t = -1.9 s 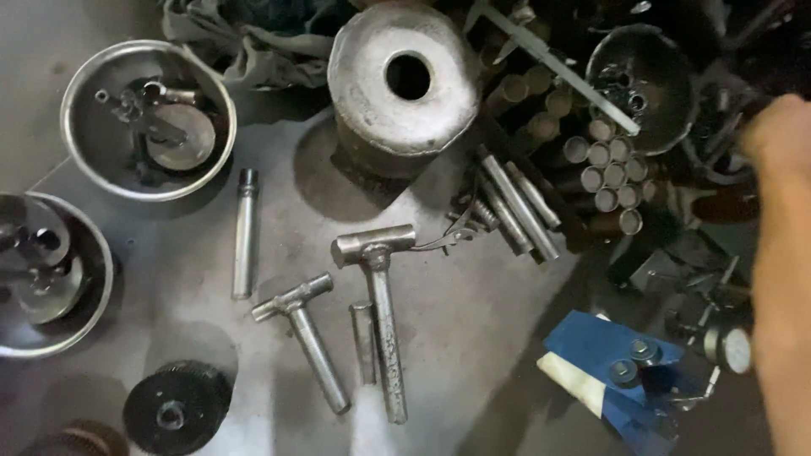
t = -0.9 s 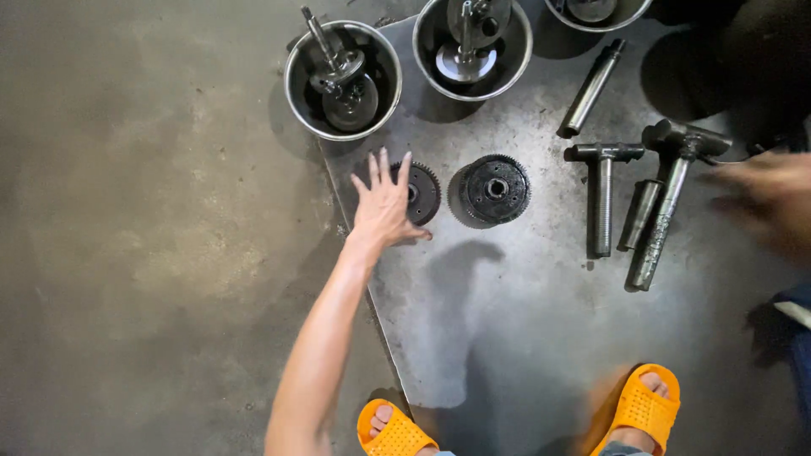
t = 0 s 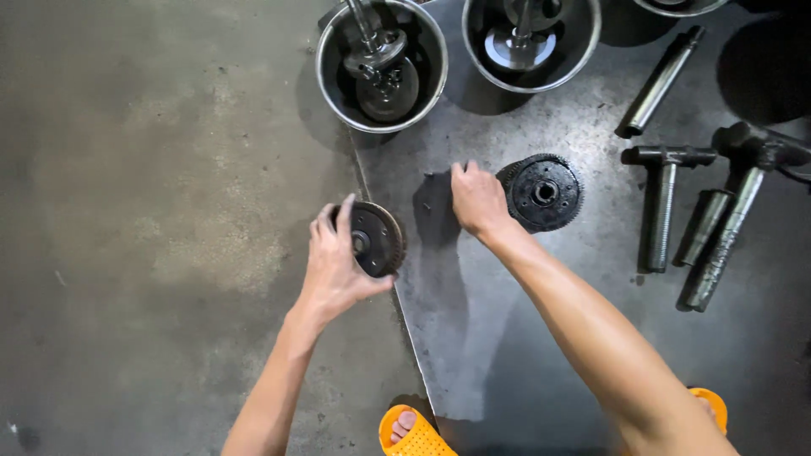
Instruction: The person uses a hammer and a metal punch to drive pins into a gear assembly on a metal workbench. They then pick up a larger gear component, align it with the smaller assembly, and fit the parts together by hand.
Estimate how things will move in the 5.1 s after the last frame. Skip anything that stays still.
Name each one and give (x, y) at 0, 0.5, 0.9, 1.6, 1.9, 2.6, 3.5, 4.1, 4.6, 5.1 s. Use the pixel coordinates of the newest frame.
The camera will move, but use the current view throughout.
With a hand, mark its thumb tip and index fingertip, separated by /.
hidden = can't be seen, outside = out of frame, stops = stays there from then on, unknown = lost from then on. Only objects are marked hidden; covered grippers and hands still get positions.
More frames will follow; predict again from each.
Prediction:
brownish gear assembly: (367, 239) (366, 248) (375, 238) (377, 194) stops
black slotted gear wheel: (544, 191) (544, 191) (544, 191) (544, 191) (544, 191) (460, 238) (463, 278) (540, 199) (549, 198) (542, 187)
handful of small metal pins: hidden hidden hidden hidden hidden (537, 218) (493, 178) (681, 185) (747, 199) (799, 158)
left hand: (389, 282)/(351, 195) (384, 293)/(354, 205) (395, 280)/(361, 198) (459, 243)/(440, 154) (530, 263)/(556, 168) (466, 286)/(464, 181) (459, 329)/(468, 230) (534, 250)/(550, 159) (539, 236)/(559, 161) (577, 191)/(570, 164)
right hand: (457, 191)/(459, 178) (435, 187)/(437, 173) (433, 201)/(435, 193) (589, 208)/(593, 203) (650, 243)/(641, 237) (528, 228)/(539, 218) (491, 179)/(504, 180) (696, 164)/(676, 170) (780, 165)/(733, 173) outside/(794, 129)

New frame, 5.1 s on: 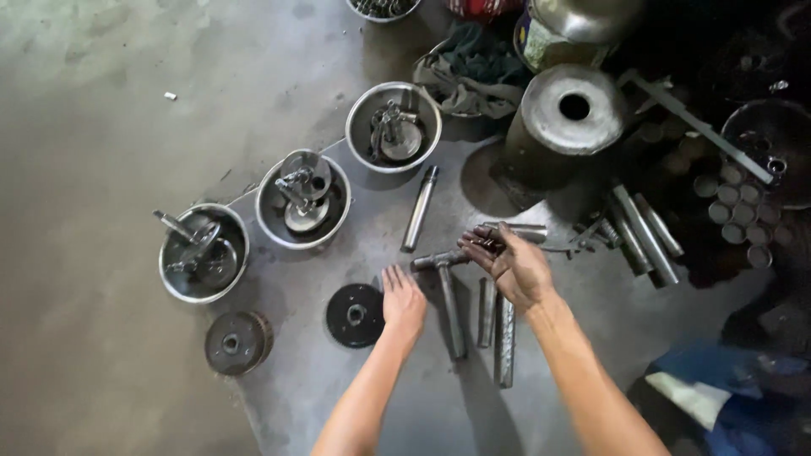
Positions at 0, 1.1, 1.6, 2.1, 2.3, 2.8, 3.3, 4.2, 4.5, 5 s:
black slotted gear wheel: (356, 314) (356, 314) (356, 314) (356, 314) (356, 314) (356, 314) (384, 288) (404, 325) (405, 330) (419, 318)
handful of small metal pins: (492, 246) (692, 198) hidden hidden hidden hidden hidden hidden hidden hidden
right hand: (504, 223)/(482, 229) (716, 177)/(687, 181) outside (744, 108)/(731, 101) (630, 174)/(626, 161) (474, 272)/(477, 266) (396, 325)/(369, 266) (413, 355)/(400, 286) (412, 362)/(400, 292) (417, 336)/(410, 289)

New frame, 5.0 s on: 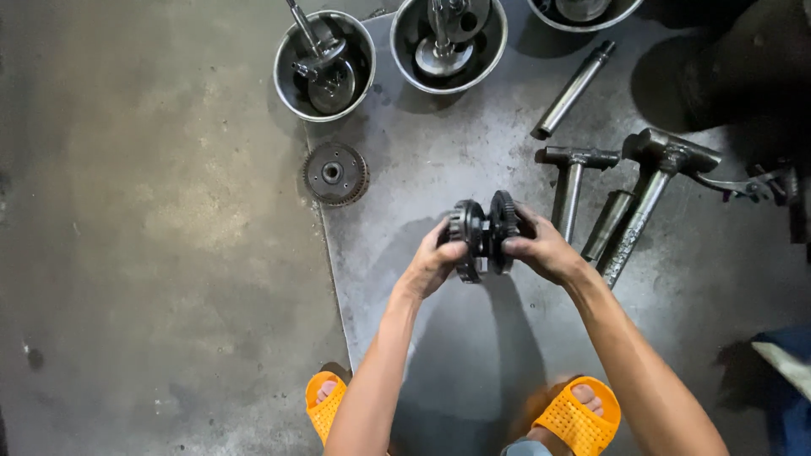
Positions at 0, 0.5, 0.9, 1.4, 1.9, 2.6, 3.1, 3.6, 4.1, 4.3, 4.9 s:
black slotted gear wheel: (503, 231) (385, 223) (338, 244) (337, 250) (319, 269) (284, 267) (295, 267) (328, 258) (296, 264) (282, 273) (277, 281)
round clutch basket: (465, 239) (314, 235) (243, 260) (251, 264) stops
flat metal ring plate: hidden hidden hidden hidden hidden hidden hidden hidden (323, 262) (329, 258) (295, 254)
left hand: (471, 248)/(471, 216) (306, 227)/(331, 207) (200, 242)/(241, 235) (228, 269)/(213, 281) (324, 314)/(281, 234) (276, 281)/(284, 258) (309, 289)/(293, 244) (341, 287)/(318, 234) (310, 287)/(290, 246) (291, 291)/(274, 258) (282, 295)/(272, 265)
right hand: (498, 247)/(500, 198) (382, 181)/(363, 210) (352, 203)/(328, 219) (357, 211)/(327, 229) (346, 233)/(323, 253) (293, 270)/(297, 261) (299, 270)/(304, 262) (336, 264)/(337, 246) (363, 261)/(361, 240) (373, 256)/(373, 237) (344, 254)/(345, 233)

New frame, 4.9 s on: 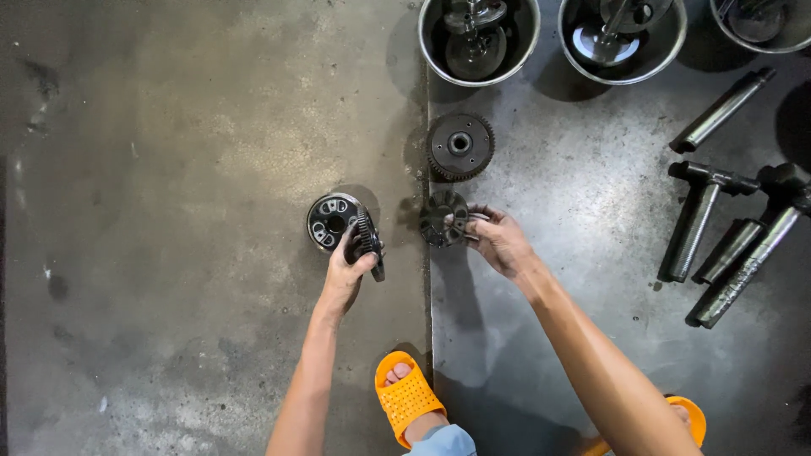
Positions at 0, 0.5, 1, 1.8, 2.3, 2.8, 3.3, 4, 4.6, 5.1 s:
black slotted gear wheel: (369, 241) (368, 245) (371, 243) (394, 238) (512, 216) (537, 225) (539, 230) (525, 211) (515, 212) (502, 215)
flat metal ring plate: (444, 218) (446, 217) (449, 215) (591, 134) (591, 116) stops
left hand: (377, 257)/(360, 222) (376, 259)/(363, 228) (379, 261)/(366, 230) (397, 256)/(385, 219) (520, 259)/(493, 180) (523, 263)/(541, 189) (529, 268)/(547, 195) (509, 206)/(526, 192) (496, 220)/(507, 200) (475, 216)/(495, 204)
right hand: (463, 225)/(464, 203) (455, 222)/(460, 204) (457, 221)/(461, 202) (592, 154)/(603, 144) (593, 189)/(601, 179) (551, 213)/(557, 199) (543, 216)/(553, 207) (576, 214)/(584, 196) (517, 233)/(533, 233) (552, 231)/(546, 210)

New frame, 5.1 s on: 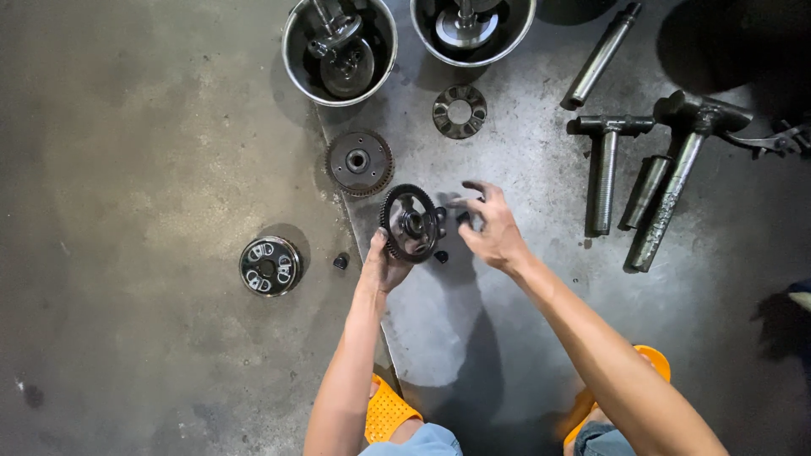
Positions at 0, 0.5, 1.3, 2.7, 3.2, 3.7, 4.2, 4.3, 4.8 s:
black slotted gear wheel: (409, 223) (424, 231) (426, 216) (435, 157) stops
handful of black rubber dampers: (450, 222) (450, 222) (450, 222) (442, 206) (421, 244) (429, 238) (633, 239) (641, 230) outside
small black rubber damper: (341, 261) (341, 261) (341, 261) (341, 261) (341, 261) (341, 258) (473, 230) (558, 219) hidden
left hand: (386, 230)/(406, 211) (405, 241)/(420, 218) (452, 258)/(406, 182) (442, 215)/(444, 204) (398, 244)/(389, 217) (352, 269)/(339, 253) (461, 242)/(474, 215) (526, 232)/(542, 206) (692, 210)/(704, 163)
right hand: (464, 224)/(452, 206) (439, 231)/(438, 222) (496, 190)/(498, 183) (464, 219)/(469, 203) (443, 253)/(447, 236) (454, 253)/(456, 237) (580, 210)/(568, 195) (576, 191)/(559, 194) (680, 151)/(639, 154)

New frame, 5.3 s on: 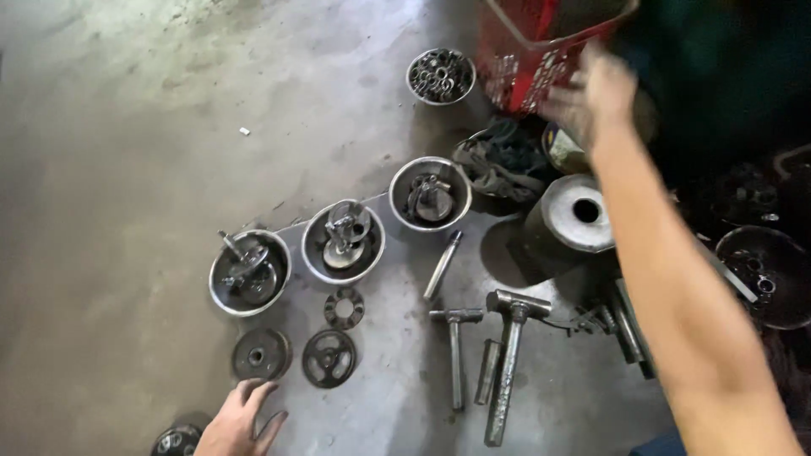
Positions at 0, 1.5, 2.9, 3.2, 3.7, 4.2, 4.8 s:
black slotted gear wheel: (329, 358) (329, 358) (387, 329) (388, 324) (413, 325) (429, 433) (402, 442)
round clutch basket: (177, 442) (177, 443) outside outside (149, 353) (370, 446) outside
left hand: (281, 421)/(273, 385) outside outside/(227, 451) outside/(204, 437) (88, 356)/(147, 295) (355, 418)/(386, 389) (357, 427)/(385, 395)
right hand: (592, 44)/(581, 51) outside/(209, 400) (401, 362)/(371, 309) (402, 359)/(376, 303) (406, 350)/(403, 282) outside/(460, 385) outside/(422, 411)

